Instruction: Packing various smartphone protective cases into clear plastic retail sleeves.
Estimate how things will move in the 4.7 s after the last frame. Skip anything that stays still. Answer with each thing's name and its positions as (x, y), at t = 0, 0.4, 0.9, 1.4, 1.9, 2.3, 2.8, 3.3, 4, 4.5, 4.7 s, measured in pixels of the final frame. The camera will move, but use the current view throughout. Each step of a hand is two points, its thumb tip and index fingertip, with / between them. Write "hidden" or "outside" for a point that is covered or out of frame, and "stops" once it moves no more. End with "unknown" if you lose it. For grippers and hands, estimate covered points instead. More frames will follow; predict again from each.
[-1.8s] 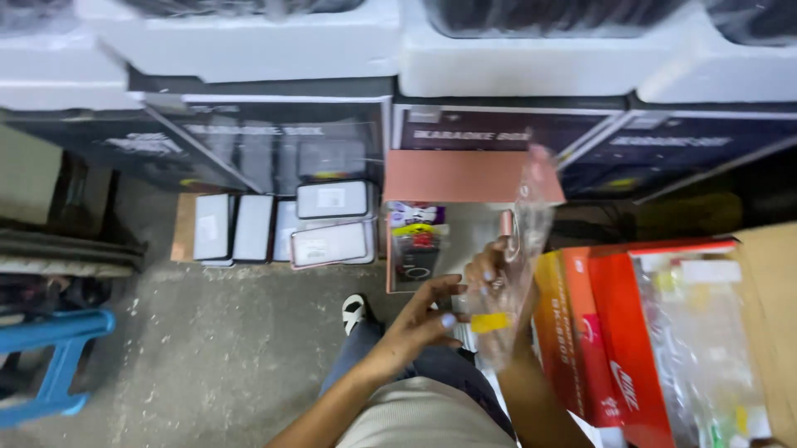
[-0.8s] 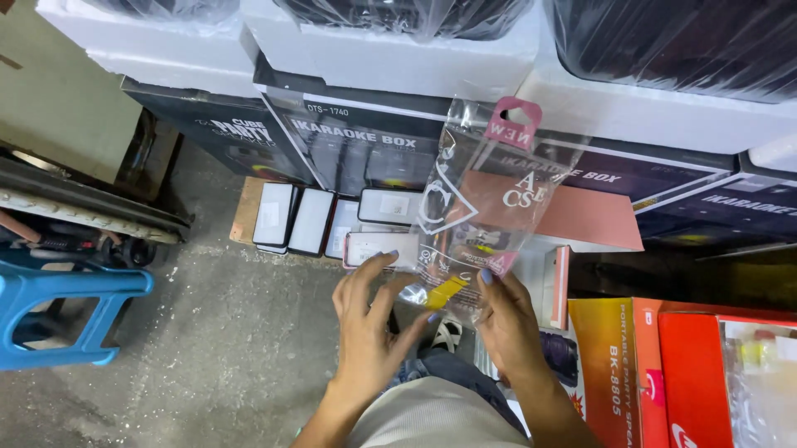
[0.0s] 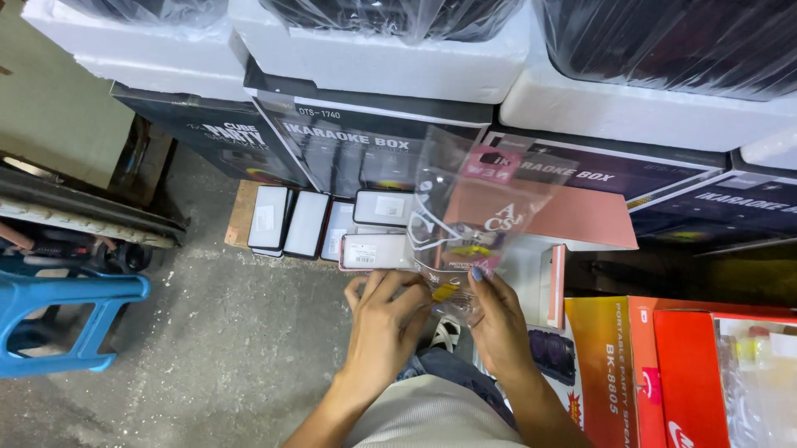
clear plastic sleeve with pink hang tab: (471, 218) (470, 215) (490, 227) (492, 224) (331, 216) (194, 234) (193, 226) (213, 198) (413, 188) (394, 172) (369, 169)
clear phone case with barcode label: (377, 251) (377, 251) (377, 251) (377, 251) (377, 251) (377, 247) (385, 248) (397, 264) (426, 336) (430, 342) (438, 344)
left hand: (426, 311)/(430, 301) (419, 316)/(420, 309) (421, 320)/(433, 309) (420, 331)/(402, 333) (349, 326)/(352, 291) (272, 320)/(249, 285) (261, 315)/(243, 279) (281, 289)/(252, 244) (384, 287)/(386, 262) (391, 278)/(403, 247) (394, 265)/(396, 245)
right hand: (479, 277)/(461, 265) (480, 272)/(460, 265) (447, 282)/(452, 279) (456, 269)/(453, 259) (410, 196)/(373, 224) (401, 253)/(419, 247) (408, 255)/(420, 256) (424, 257)/(430, 245) (454, 279)/(462, 255) (458, 286)/(472, 255) (457, 300)/(470, 271)

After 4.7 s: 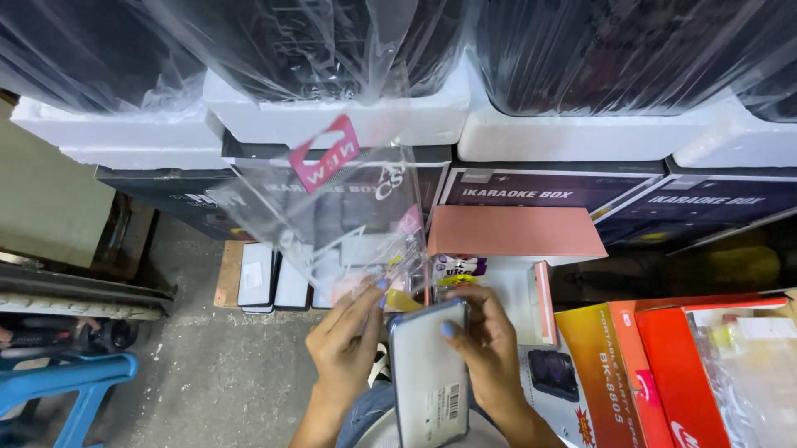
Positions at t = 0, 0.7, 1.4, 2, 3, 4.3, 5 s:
clear plastic sleeve with pink hang tab: (342, 218) (340, 182) (379, 217) (465, 184) (291, 222) (353, 255) (374, 277)
clear phone case with barcode label: (431, 373) (430, 359) (435, 357) (438, 359) (431, 346) (407, 328) (388, 298)
left hand: (377, 303)/(376, 283) (370, 309)/(375, 294) (392, 334)/(397, 317) (413, 350)/(385, 310) (387, 359)/(381, 347) (373, 346)/(416, 250) (366, 293)/(410, 248)
right hand: (441, 327)/(450, 298) (427, 315)/(433, 268) (434, 312)/(451, 279) (450, 313)/(470, 277) (460, 375)/(444, 334) (446, 354)/(462, 311) (427, 377)/(460, 308)

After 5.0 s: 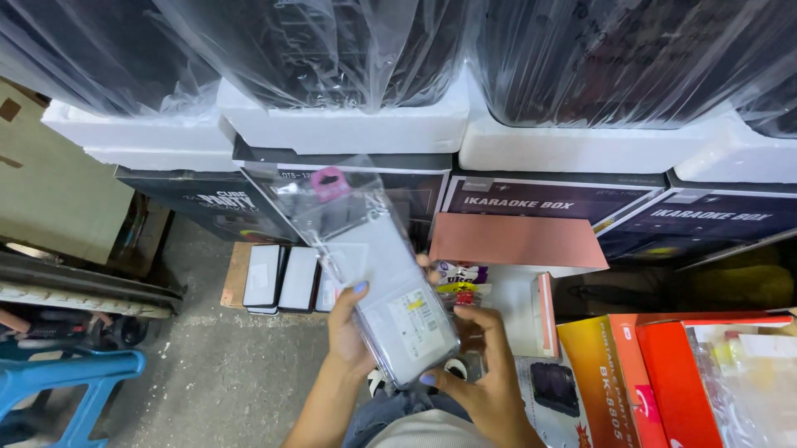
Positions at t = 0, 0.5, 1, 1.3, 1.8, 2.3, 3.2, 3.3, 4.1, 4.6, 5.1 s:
clear plastic sleeve with pink hang tab: (374, 274) (398, 282) (386, 274) (385, 278) (375, 276) (345, 280) (462, 273) (473, 268) (478, 270) (472, 275) (452, 285)
clear phone case with barcode label: (387, 296) (402, 287) (389, 277) (388, 278) (379, 276) (359, 286) (459, 281) (471, 274) (478, 277) (470, 282) (453, 288)
left hand: (364, 288)/(410, 247) (386, 296)/(443, 281) (346, 256)/(421, 249) (336, 256)/(416, 250) (332, 261)/(416, 250) (325, 309)/(393, 253) (442, 279)/(455, 260) (423, 284)/(405, 228) (424, 359)/(433, 341) (431, 355)/(433, 344) (433, 381)/(432, 373)
right hand: (422, 375)/(458, 310) (421, 361)/(460, 304) (461, 354)/(463, 328) (446, 350)/(453, 333) (456, 333)/(461, 319) (456, 331)/(466, 309) (462, 328)/(459, 298) (472, 317)/(472, 286) (515, 284)/(488, 279) (503, 288)/(472, 282) (488, 287)/(461, 293)

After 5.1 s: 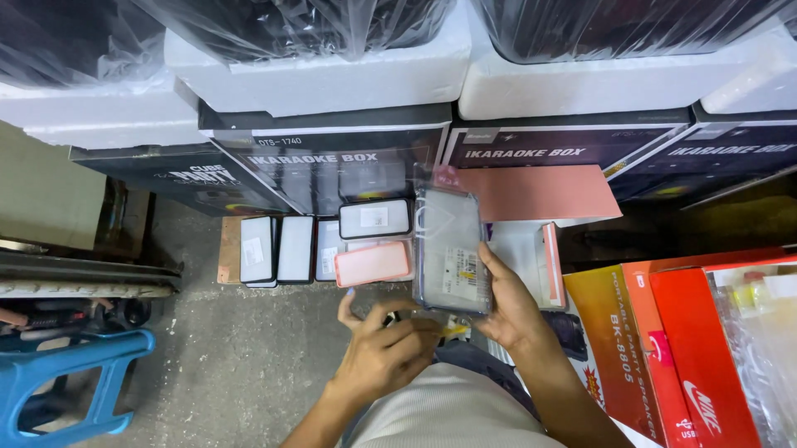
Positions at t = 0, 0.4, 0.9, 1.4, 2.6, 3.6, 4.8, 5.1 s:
clear plastic sleeve with pink hang tab: (448, 246) (454, 249) (464, 242) (488, 223) (439, 229) (442, 221) (465, 225) (464, 224)
clear phone case with barcode label: (450, 250) (454, 251) (462, 246) (488, 219) (439, 238) (444, 230) (464, 239) (463, 237)
left hand: (435, 348)/(434, 340) (437, 336)/(443, 325) (438, 343)/(453, 318) (417, 353)/(422, 333) (432, 313)/(451, 278) (430, 304)/(451, 294) (446, 326)/(464, 269) (452, 326)/(466, 267)
right hand: (487, 245)/(458, 253) (491, 247)/(463, 248) (484, 255)/(465, 246) (482, 276)/(484, 242) (482, 303)/(506, 222) (465, 316)/(464, 306) (465, 296)/(536, 216) (464, 292)/(531, 207)

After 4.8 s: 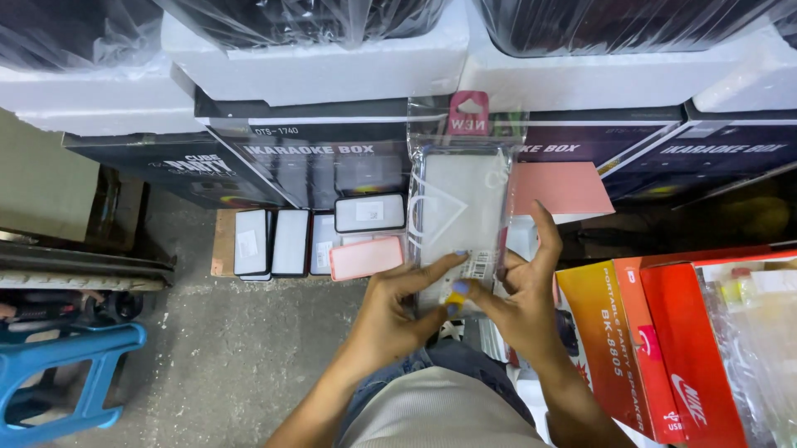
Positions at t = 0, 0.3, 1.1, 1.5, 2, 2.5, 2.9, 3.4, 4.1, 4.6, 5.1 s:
clear plastic sleeve with pink hang tab: (461, 214) (461, 214) (524, 279) (467, 270) (454, 268) (452, 268) (451, 267) (470, 259) stops
clear phone case with barcode label: (460, 228) (459, 227) (527, 280) (463, 276) (452, 275) (451, 275) (450, 273) (466, 273) (466, 273) (466, 273) hidden
clear plastic sleeve with white header: hidden hidden hidden hidden hidden hidden hidden hidden outside outside (614, 236)
left hand: (441, 314)/(459, 257) (446, 315)/(462, 256) (452, 285)/(467, 275) (446, 285)/(444, 279) (433, 277)/(429, 274) (433, 282)/(429, 267) (432, 278)/(425, 260) (422, 296)/(409, 268) (405, 293)/(397, 271) (417, 279)/(413, 259) (543, 327)/(559, 258)
right hand: (459, 285)/(531, 206) (458, 280)/(527, 198) (555, 284)/(575, 241) (479, 274)/(478, 258) (472, 270)/(468, 260) (465, 294)/(474, 274) (460, 281)/(474, 268) (504, 288)/(515, 262) (757, 338)/outside outside (646, 263)/(640, 244)

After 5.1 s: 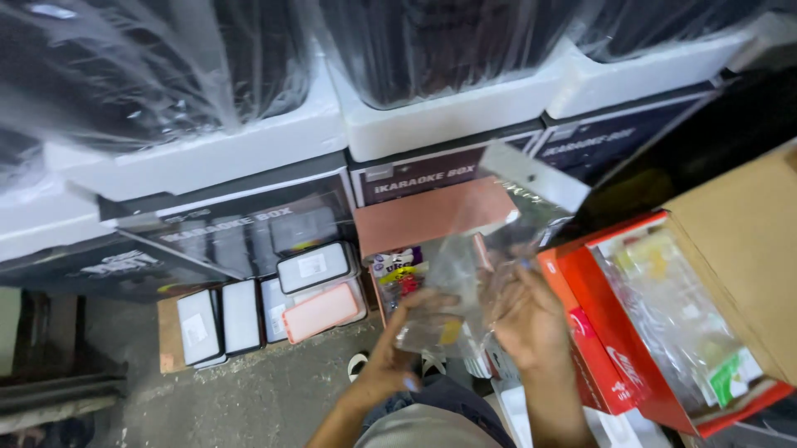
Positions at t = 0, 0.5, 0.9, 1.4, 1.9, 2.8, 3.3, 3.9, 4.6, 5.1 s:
clear plastic sleeve with white header: (488, 255) (395, 259) (381, 262) (382, 258) (373, 266) (324, 286) (322, 295) (333, 271) (346, 277) (350, 270)
left hand: (434, 364)/(438, 292) (366, 346)/(357, 312) (335, 371)/(283, 338) (340, 354)/(298, 332) (312, 356)/(303, 345) (315, 376)/(296, 372) (315, 378)/(303, 378) (321, 365)/(301, 361) (333, 353)/(321, 342) (354, 359)/(348, 359)
right hand: (529, 268)/(522, 252) (427, 348)/(378, 282) (381, 321)/(358, 287) (381, 317)/(356, 285) (382, 316)/(360, 295) (339, 331)/(318, 315) (328, 351)/(321, 348) (330, 338)/(329, 334) (337, 332)/(337, 334) (345, 311)/(345, 309)

